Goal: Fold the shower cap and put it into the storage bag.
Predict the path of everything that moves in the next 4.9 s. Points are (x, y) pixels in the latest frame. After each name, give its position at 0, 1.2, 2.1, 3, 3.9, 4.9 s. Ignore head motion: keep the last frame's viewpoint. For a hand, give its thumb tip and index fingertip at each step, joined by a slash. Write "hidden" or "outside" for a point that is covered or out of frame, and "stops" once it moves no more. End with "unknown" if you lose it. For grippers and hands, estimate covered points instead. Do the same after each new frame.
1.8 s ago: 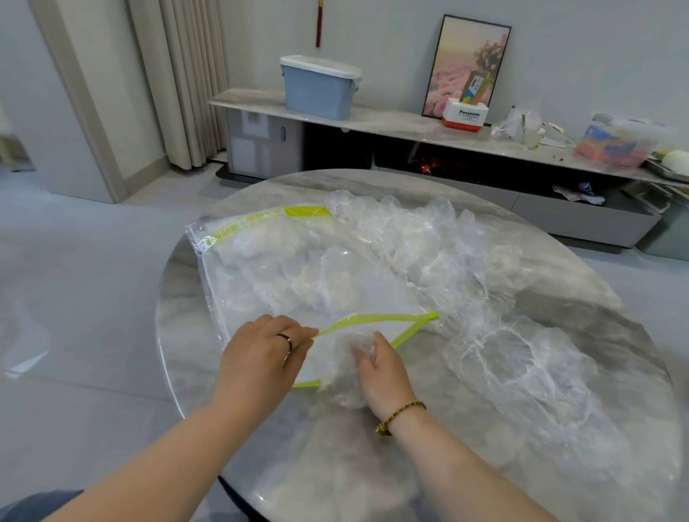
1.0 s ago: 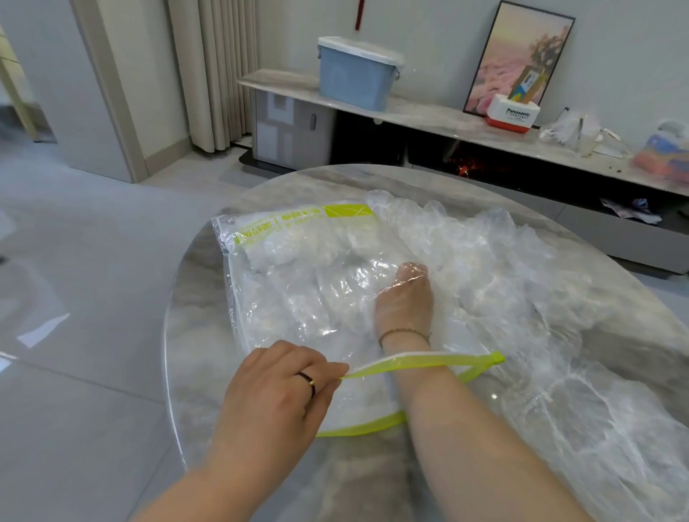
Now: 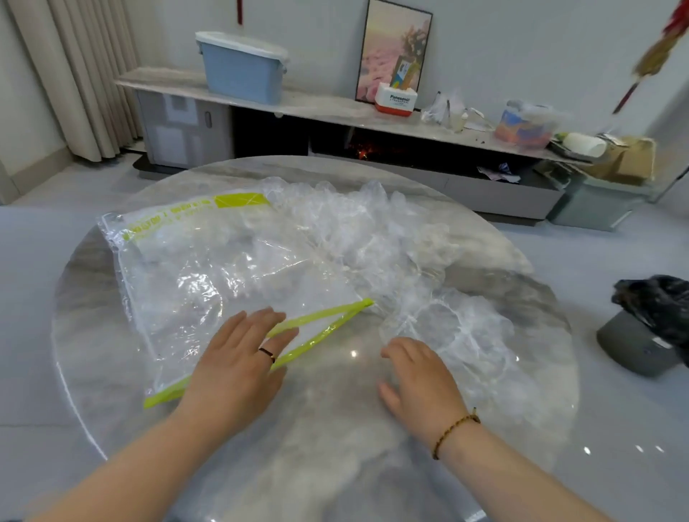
clear plastic shower cap: (433, 328) (338, 419) (330, 397) (333, 394) (345, 397) (342, 387)
left hand: (282, 360)/(287, 325) (296, 440)/(316, 438) (295, 367)/(286, 353) (330, 375)/(331, 366) (321, 431)/(327, 434) (329, 404)/(334, 409)
right hand: (370, 411)/(374, 379) (348, 500)/(335, 449) (384, 379)/(381, 388) (366, 415)/(354, 421) (366, 417)/(359, 428) (346, 430)/(338, 391)

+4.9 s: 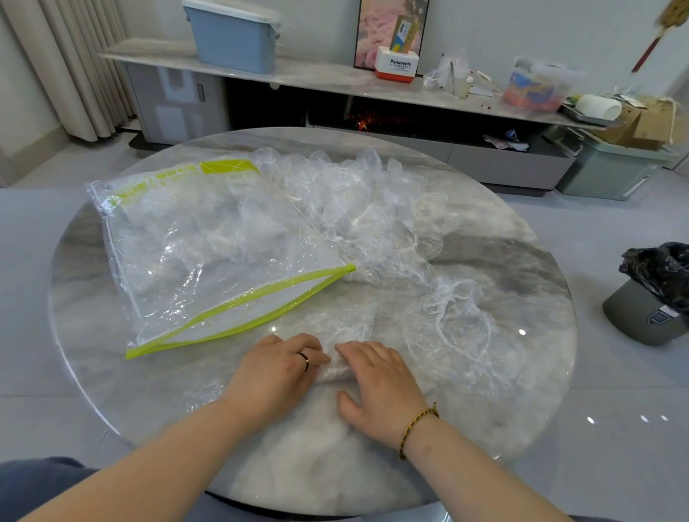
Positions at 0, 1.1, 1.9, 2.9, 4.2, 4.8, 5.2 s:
clear storage bag with green zipper: (211, 250) (211, 250) (211, 250) (198, 237) (208, 253) stops
clear plastic shower cap: (336, 355) (327, 359) (327, 352) (224, 320) hidden hidden hidden
clear plastic shower cap: (461, 328) (461, 328) (461, 328) (461, 328) (461, 328) (436, 322) (347, 391)
left hand: (318, 369)/(325, 374) (309, 321)/(293, 333) (339, 344)/(326, 348) (160, 286)/(174, 290) (194, 312)/(200, 300) (314, 374)/(331, 345) (337, 351)/(335, 369)
right hand: (334, 393)/(329, 357) (355, 334)/(363, 350) (335, 334)/(338, 313) (237, 293)/(245, 304) (327, 334)/(321, 319) (410, 343)/(405, 350) (350, 387)/(351, 378)

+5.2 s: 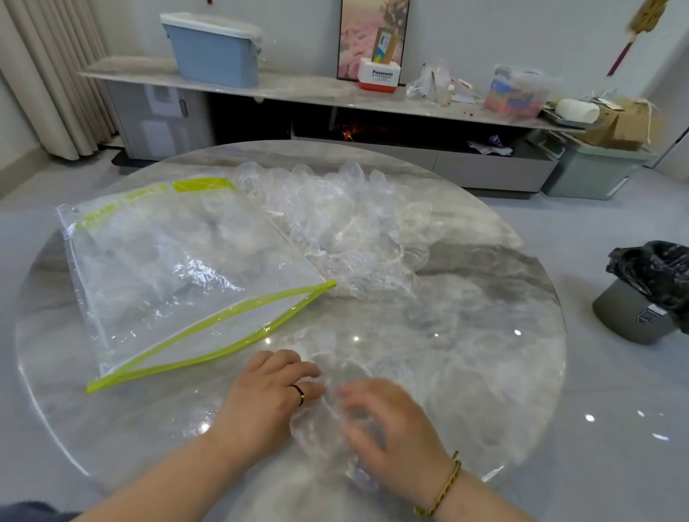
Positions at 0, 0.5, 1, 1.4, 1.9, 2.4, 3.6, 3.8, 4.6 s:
clear plastic shower cap: (334, 414) (347, 417) (337, 383) (335, 407) (335, 411) (333, 397) (329, 376) stops
left hand: (320, 374)/(320, 392) (304, 401)/(334, 391) (283, 376)/(265, 359) (295, 357)/(276, 338) (277, 353)/(289, 335) (245, 346)/(285, 357) (283, 353)/(279, 357) (276, 358)/(269, 354) (264, 387)/(318, 391)
right hand: (334, 413)/(334, 403) (369, 362)/(369, 347) (393, 322)/(400, 329) (370, 325)/(357, 355) (368, 344)/(371, 341) (377, 353)/(370, 353) (377, 363)/(379, 370) (379, 351)/(375, 322) (325, 415)/(320, 418)

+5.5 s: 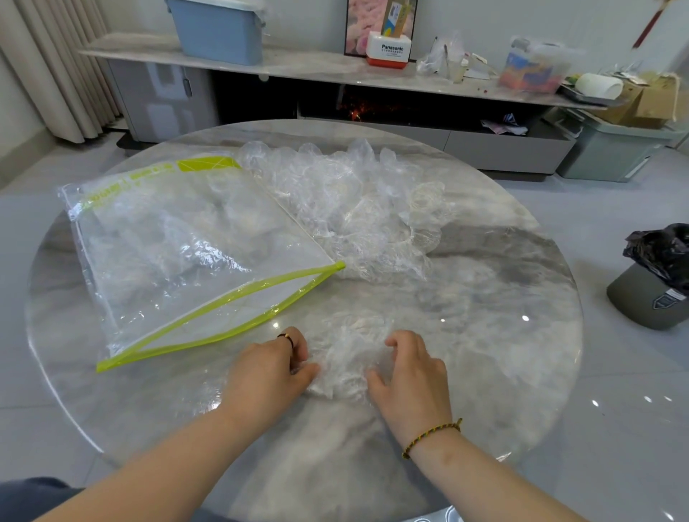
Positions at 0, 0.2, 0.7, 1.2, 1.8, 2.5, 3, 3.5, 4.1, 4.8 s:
clear storage bag with green zipper: (194, 254) (194, 254) (194, 254) (194, 254) (194, 254) (194, 254) (194, 254) (197, 250) (186, 242) (188, 238)
clear plastic shower cap: (344, 355) (334, 350) (339, 370) (336, 362) (331, 362) (319, 332) (336, 322) (303, 341) (252, 209) (248, 217)
left hand: (315, 352)/(297, 357) (318, 354)/(302, 358) (334, 410)/(345, 357) (332, 354)/(309, 369) (316, 338)/(311, 312) (316, 335)/(310, 342) (250, 311)/(230, 288) (236, 296)/(239, 298) (211, 295)/(234, 293) (199, 291)/(216, 276)
right hand: (373, 353)/(377, 333) (351, 383)/(341, 364) (362, 382)/(342, 370) (357, 346)/(352, 358) (350, 342)/(356, 324) (336, 313)/(344, 303) (341, 304)/(340, 317) (304, 311)/(318, 321) (218, 226)/(233, 219) (247, 230)/(245, 203)

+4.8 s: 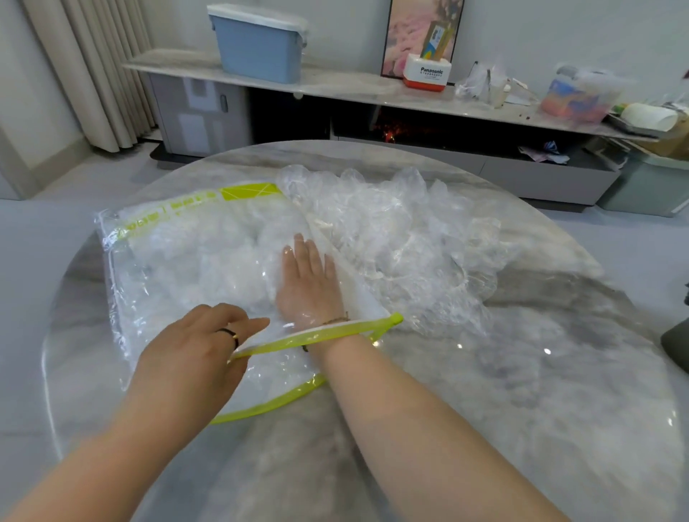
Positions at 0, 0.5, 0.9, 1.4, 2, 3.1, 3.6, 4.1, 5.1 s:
clear plastic shower cap: hidden (433, 291) (422, 280) (420, 416) (405, 474) outside (379, 505) (375, 498) outside
left hand: (239, 348)/(258, 328) (197, 348)/(225, 327) (285, 348)/(262, 329) (381, 487)/(392, 375) (380, 506)/outside (329, 496)/outside (304, 421)/(290, 373) (369, 481)/(336, 489) (283, 455)/(276, 481)
right hand: (289, 269)/(288, 236) (397, 319)/(395, 290) (427, 268)/(426, 273) (466, 432)/(447, 436) (426, 417)/(421, 359) (462, 503)/outside (456, 434)/(453, 409) (377, 521)/(375, 475) outside

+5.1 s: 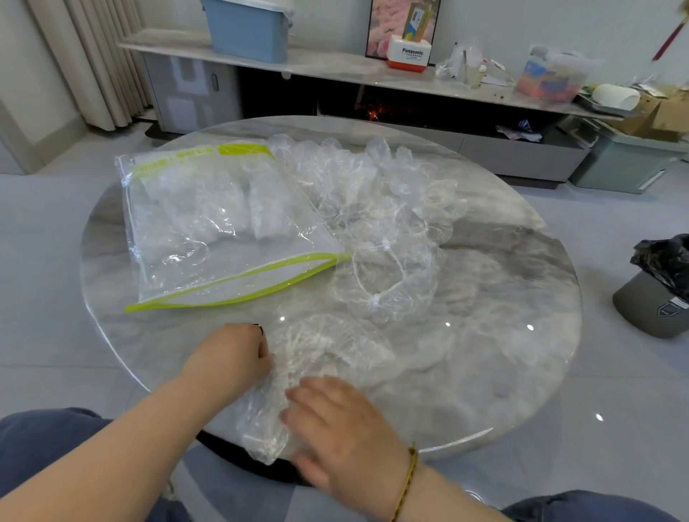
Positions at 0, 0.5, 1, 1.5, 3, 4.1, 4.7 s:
clear storage bag with green zipper: (221, 221) (221, 221) (221, 221) (221, 221) (221, 221) (221, 214) (206, 203)
clear plastic shower cap: (312, 377) (328, 374) (346, 369) (344, 377) (350, 378) (303, 311) (259, 291)
left hand: (269, 340)/(264, 350) (285, 364)/(299, 376) (335, 358)/(308, 364) (326, 372)/(334, 360) (340, 364)/(330, 357) (210, 272)/(202, 256) (211, 256)/(224, 252)
right hand: (288, 457)/(284, 411) (305, 423)/(302, 419) (370, 370)/(377, 374) (348, 412)/(347, 378) (365, 355)/(378, 327) (301, 285)/(300, 294) (265, 258)/(261, 266)

